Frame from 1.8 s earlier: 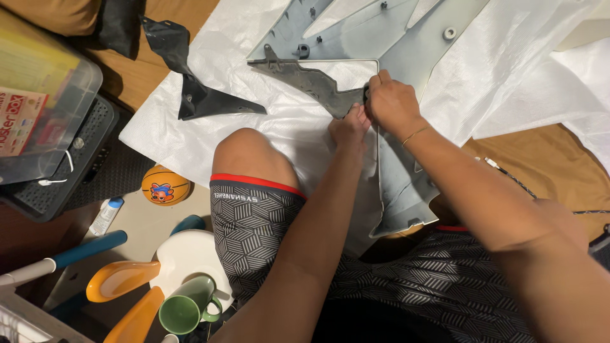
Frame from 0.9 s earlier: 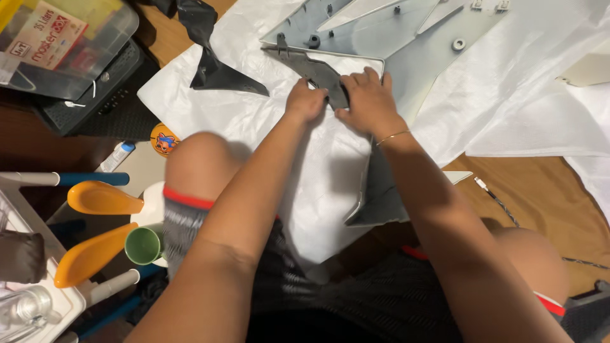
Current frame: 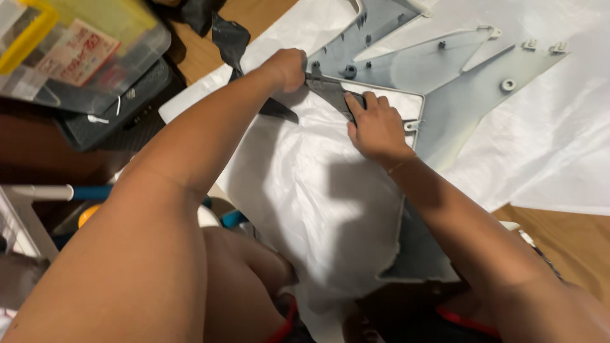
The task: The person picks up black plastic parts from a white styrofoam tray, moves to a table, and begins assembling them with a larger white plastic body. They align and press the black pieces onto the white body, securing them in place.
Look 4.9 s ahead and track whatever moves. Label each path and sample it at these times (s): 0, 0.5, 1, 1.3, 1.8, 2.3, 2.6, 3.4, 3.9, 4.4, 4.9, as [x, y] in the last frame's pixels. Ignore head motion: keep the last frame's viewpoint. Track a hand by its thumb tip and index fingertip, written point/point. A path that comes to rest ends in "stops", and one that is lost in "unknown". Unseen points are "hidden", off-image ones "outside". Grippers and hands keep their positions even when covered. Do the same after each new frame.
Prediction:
large grey-white plastic fairing panel: [434, 88] [442, 98] [454, 100] [452, 101] [451, 102] [450, 102] [448, 102] [454, 102] stops
flat dark grey plastic trim piece: [343, 97] [362, 128] [377, 135] [376, 134] [375, 136] [377, 137] [376, 136] [383, 138] [387, 138] [387, 138] [379, 135]
small black hand tool: [357, 99] [368, 124] [350, 119] [349, 118] [348, 120] [349, 119] [348, 119] [352, 122] [353, 124] [353, 125] [370, 141]
left hand: [296, 74]/[301, 64] [315, 96]/[301, 102] [325, 106]/[322, 110] [323, 109]/[320, 109] [319, 113]/[315, 116] [319, 114]/[314, 118] [319, 113]/[315, 116] [335, 111]/[330, 113] [330, 108]/[331, 112] [327, 117]/[330, 113] [326, 117]/[335, 108]
right hand: [349, 126]/[347, 92] [370, 150]/[361, 127] [349, 129]/[335, 114] [350, 134]/[335, 114] [346, 133]/[332, 114] [349, 139]/[333, 117] [347, 139]/[332, 115] [345, 138]/[334, 115] [347, 137]/[337, 115] [347, 137]/[337, 115] [359, 147]/[353, 140]

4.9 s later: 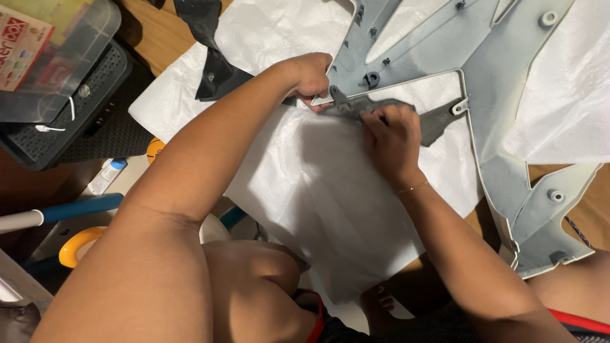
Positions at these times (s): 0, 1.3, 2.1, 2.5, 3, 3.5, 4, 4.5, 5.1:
flat dark grey plastic trim piece: [391, 109] [404, 112] [404, 109] [393, 106] [394, 104] [393, 108] [390, 105] [395, 100] [461, 107]
small black hand tool: [381, 117] [363, 102] [363, 100] [370, 100] [375, 106] [367, 92] [364, 105] [371, 107] hidden
left hand: [325, 93]/[333, 82] [327, 95]/[336, 80] [343, 91]/[332, 81] [337, 86]/[332, 70] [335, 88]/[333, 65] [334, 88]/[330, 64] [334, 89]/[330, 60] [332, 88]/[329, 65] [351, 88]/[343, 67]
right hand: [368, 124]/[362, 117] [360, 115]/[344, 91] [356, 117]/[346, 90] [365, 121]/[371, 83] [361, 119]/[356, 100] [362, 86]/[358, 75] [357, 111]/[361, 104] [360, 132]/[368, 109] [257, 65]/[261, 45]

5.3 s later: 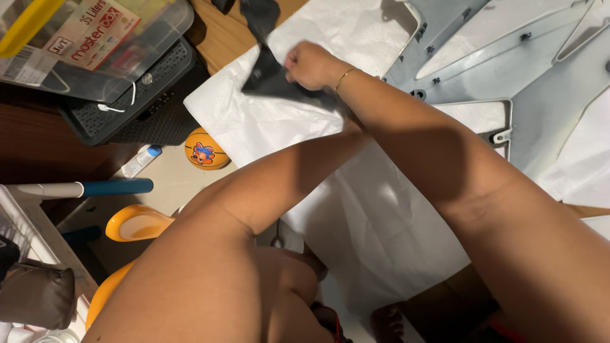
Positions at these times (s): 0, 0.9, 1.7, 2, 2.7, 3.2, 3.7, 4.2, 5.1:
flat dark grey plastic trim piece: [488, 139] [420, 129] [484, 142] stops
angular glossy black plastic piece: [269, 71] [411, 76] [398, 93] [395, 92] [393, 91] [418, 75] [425, 77] [437, 83] [405, 94]
small black hand tool: hidden [449, 101] [437, 118] [428, 115] [427, 115] [455, 106] [460, 109] [469, 118] [442, 120]
left hand: [384, 113]/[380, 92] [373, 107]/[375, 88] [373, 99]/[373, 93] [370, 97]/[372, 91] [369, 105]/[374, 86] [373, 108]/[361, 95] [374, 106]/[367, 81] [388, 96]/[374, 90] [378, 98]/[375, 98]
right hand: [288, 77]/[292, 73] [436, 99]/[436, 89] [427, 114]/[429, 105] [420, 112]/[423, 103] [418, 110]/[420, 101] [441, 100]/[439, 93] [450, 103]/[454, 94] [459, 110]/[463, 100] [435, 118]/[438, 102]

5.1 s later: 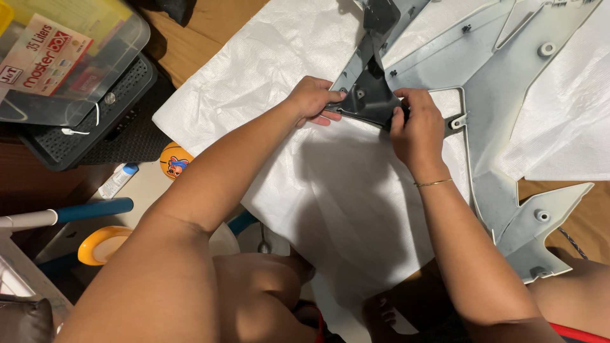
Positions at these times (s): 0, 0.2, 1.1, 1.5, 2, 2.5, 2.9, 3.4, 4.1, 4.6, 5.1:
large grey-white plastic fairing panel: [478, 81] [478, 79] [477, 81] [479, 81] [477, 100] stops
angular glossy black plastic piece: [370, 88] [368, 85] [355, 88] [357, 84] [355, 83] [352, 87] stops
small black hand tool: [404, 111] [400, 108] [380, 103] [382, 100] [408, 108] hidden hidden hidden hidden hidden hidden
left hand: [343, 94]/[342, 94] [343, 93]/[342, 94] [336, 86]/[338, 96] [335, 77]/[343, 96] [351, 56]/[308, 58] outside/[563, 214] unknown
right hand: [397, 109]/[398, 93] [393, 109]/[394, 94] [377, 112]/[380, 88] [378, 108]/[381, 84] [399, 101]/[425, 79] outside unknown

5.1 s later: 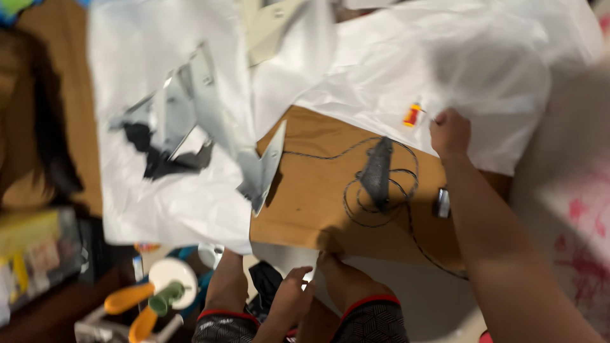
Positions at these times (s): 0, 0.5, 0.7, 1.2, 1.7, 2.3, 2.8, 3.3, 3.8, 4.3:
small black hand tool: hidden hidden hidden [246, 220] [251, 233] [357, 272] [410, 284] [426, 263] hidden hidden
left hand: [312, 282]/[309, 268] [317, 284]/[312, 271] [302, 276]/[298, 264] [250, 250]/[255, 240] [233, 239]/[243, 229] [328, 269]/[333, 260] [368, 287]/[369, 281] [361, 280]/[361, 275] [356, 270]/[358, 262] [385, 308]/[387, 292]
right hand: [435, 122]/[438, 124] [359, 197]/[355, 194] [322, 220]/[318, 215] [233, 222]/[237, 219] [239, 229]/[244, 227] [342, 261]/[348, 263] [396, 272]/[402, 275] [410, 251]/[416, 255] [441, 171]/[457, 164] [412, 320]/[426, 296]

